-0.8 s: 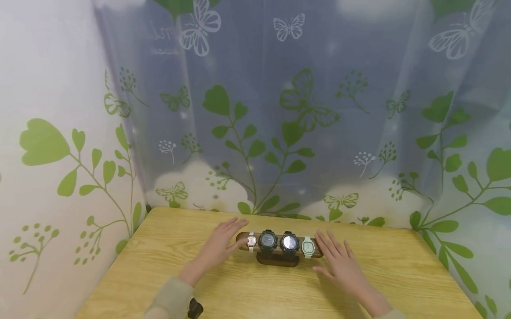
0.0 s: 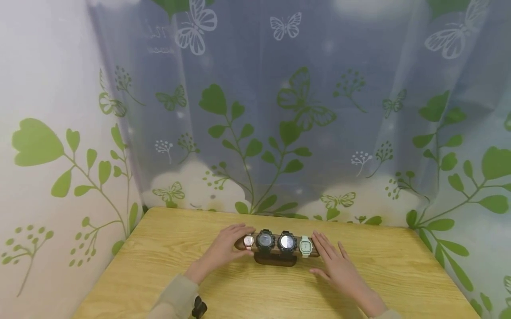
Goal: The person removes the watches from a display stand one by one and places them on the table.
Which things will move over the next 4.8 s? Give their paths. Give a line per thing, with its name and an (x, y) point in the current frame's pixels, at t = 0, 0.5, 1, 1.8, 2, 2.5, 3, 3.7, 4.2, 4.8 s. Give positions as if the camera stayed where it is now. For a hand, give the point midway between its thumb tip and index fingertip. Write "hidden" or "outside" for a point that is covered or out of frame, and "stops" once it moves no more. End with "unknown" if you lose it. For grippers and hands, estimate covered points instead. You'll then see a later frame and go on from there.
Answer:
small pink watch: (248, 240) (249, 240) (239, 239) (221, 240) (222, 247) (232, 267) (242, 273) (266, 288) (265, 291) (265, 292)
left hand: (254, 237) (253, 237) (244, 235) (229, 236) (229, 243) (237, 261) (247, 268) (269, 282) (270, 287) (269, 286)

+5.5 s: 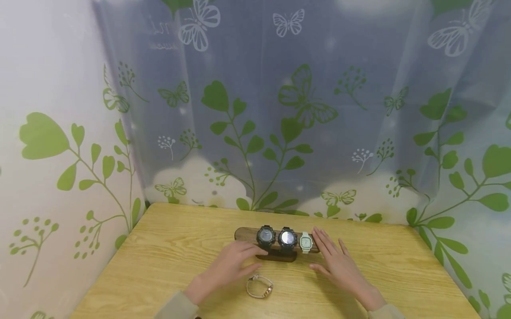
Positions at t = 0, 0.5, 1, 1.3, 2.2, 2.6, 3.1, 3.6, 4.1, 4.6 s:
black sports watch with dark face: (266, 235) (266, 235) (266, 235) (266, 235) (251, 234) (241, 234) (230, 230) (223, 235) (222, 249) (221, 264)
left hand: (265, 254) (266, 231) (270, 230) (270, 233) (255, 232) (246, 230) (235, 228) (228, 233) (228, 246) (228, 259)

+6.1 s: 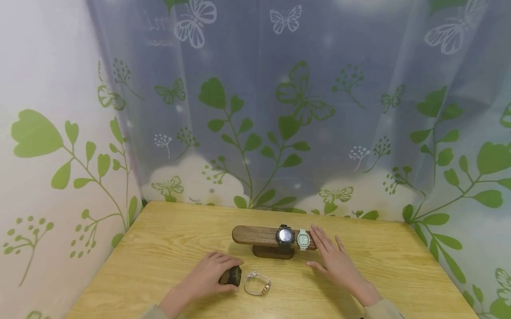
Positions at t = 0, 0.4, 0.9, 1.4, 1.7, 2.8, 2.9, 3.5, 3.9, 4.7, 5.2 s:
mint green digital watch: (303, 238) (303, 238) (303, 238) (303, 238) (303, 238) (303, 238) (303, 238) (304, 239) (304, 239) (321, 241) (331, 249)
left hand: (242, 269) (241, 269) (240, 259) (240, 240) (245, 235) stops
right hand: (305, 241) (305, 240) (305, 241) (305, 241) (306, 241) (303, 232) (300, 233) (296, 234) (297, 235) (313, 236) (324, 243)

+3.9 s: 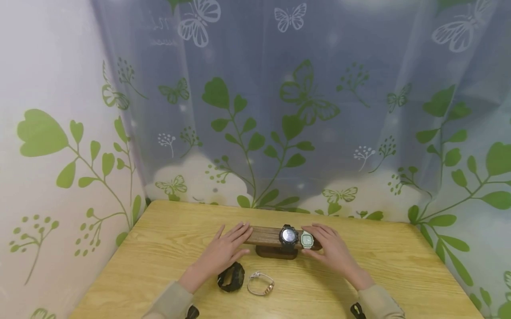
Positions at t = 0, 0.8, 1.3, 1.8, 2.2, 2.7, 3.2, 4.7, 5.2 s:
mint green digital watch: (307, 239) (324, 241) (335, 250) (334, 264) (322, 273) (304, 279) (294, 284) (302, 285) (302, 285)
right hand: (300, 235) (317, 236) (327, 243) (325, 257) (316, 266) (299, 273) (289, 278) (294, 257) (291, 235)

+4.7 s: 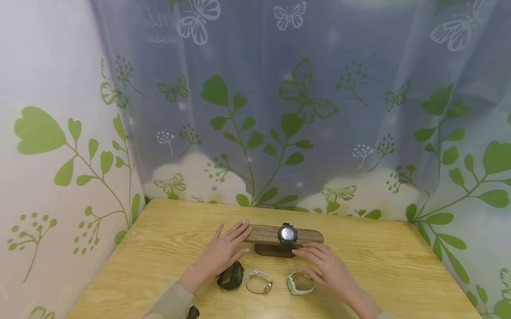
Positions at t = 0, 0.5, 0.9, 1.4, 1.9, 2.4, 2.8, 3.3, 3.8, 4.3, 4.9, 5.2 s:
black sports watch with shiny face: (287, 234) (287, 234) (288, 234) (288, 234) (293, 235) (303, 235) (312, 237) (318, 237) (332, 242) (338, 258) (338, 269) (337, 274)
right hand: (293, 255) (290, 233) (285, 229) (283, 231) (289, 232) (297, 233) (305, 233) (312, 234) (324, 238) (330, 253) (331, 264) (330, 269)

